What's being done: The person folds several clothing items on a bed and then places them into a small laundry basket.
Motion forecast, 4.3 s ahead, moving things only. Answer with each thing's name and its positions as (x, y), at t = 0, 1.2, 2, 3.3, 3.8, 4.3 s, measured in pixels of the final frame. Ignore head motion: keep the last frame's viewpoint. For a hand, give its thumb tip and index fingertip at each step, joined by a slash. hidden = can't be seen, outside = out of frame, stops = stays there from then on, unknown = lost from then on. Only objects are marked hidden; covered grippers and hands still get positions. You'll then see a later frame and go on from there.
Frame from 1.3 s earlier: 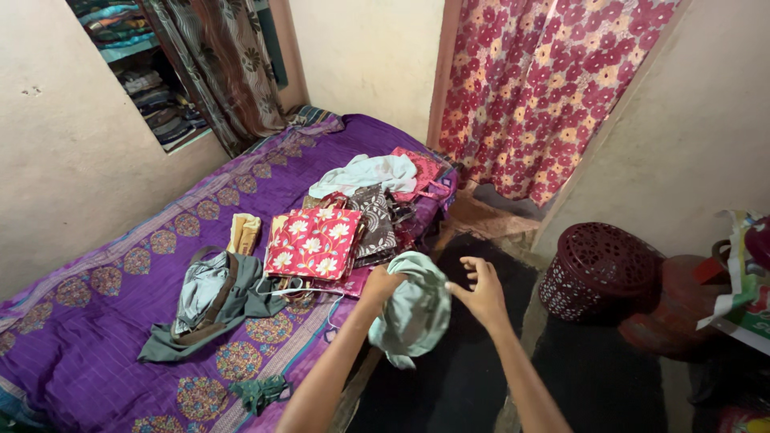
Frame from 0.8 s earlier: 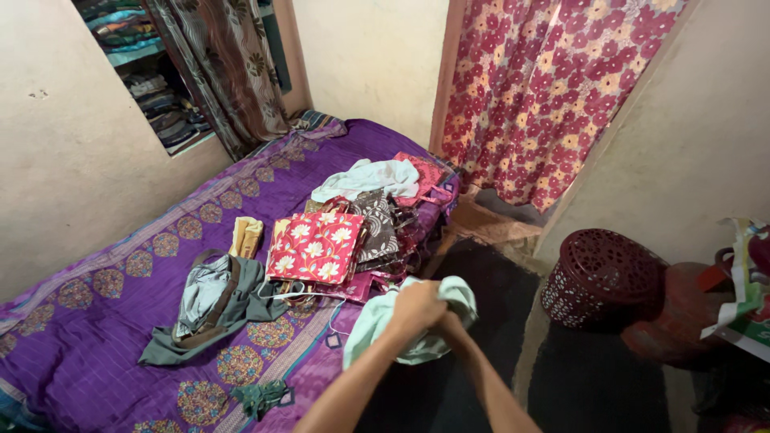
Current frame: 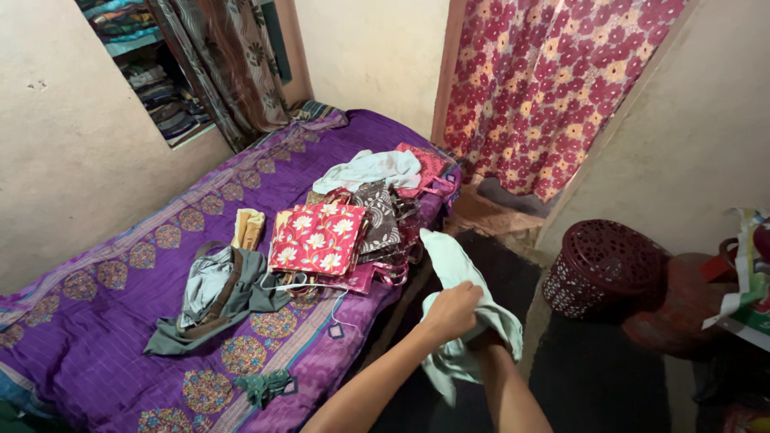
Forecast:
pale mint-green garment: (472, 318) (456, 311) (428, 311) (363, 300) (348, 279) (336, 283)
left hand: (467, 310)/(474, 301) (422, 293)/(445, 280) (395, 270)/(407, 260) (324, 253)/(324, 246) (295, 261)/(297, 258) (344, 256)/(340, 235)
right hand: (453, 314)/(454, 308) (450, 299)/(452, 291) (419, 296)/(422, 285) (412, 311)/(413, 311) (563, 238)/(569, 226) (419, 279)/(421, 251)

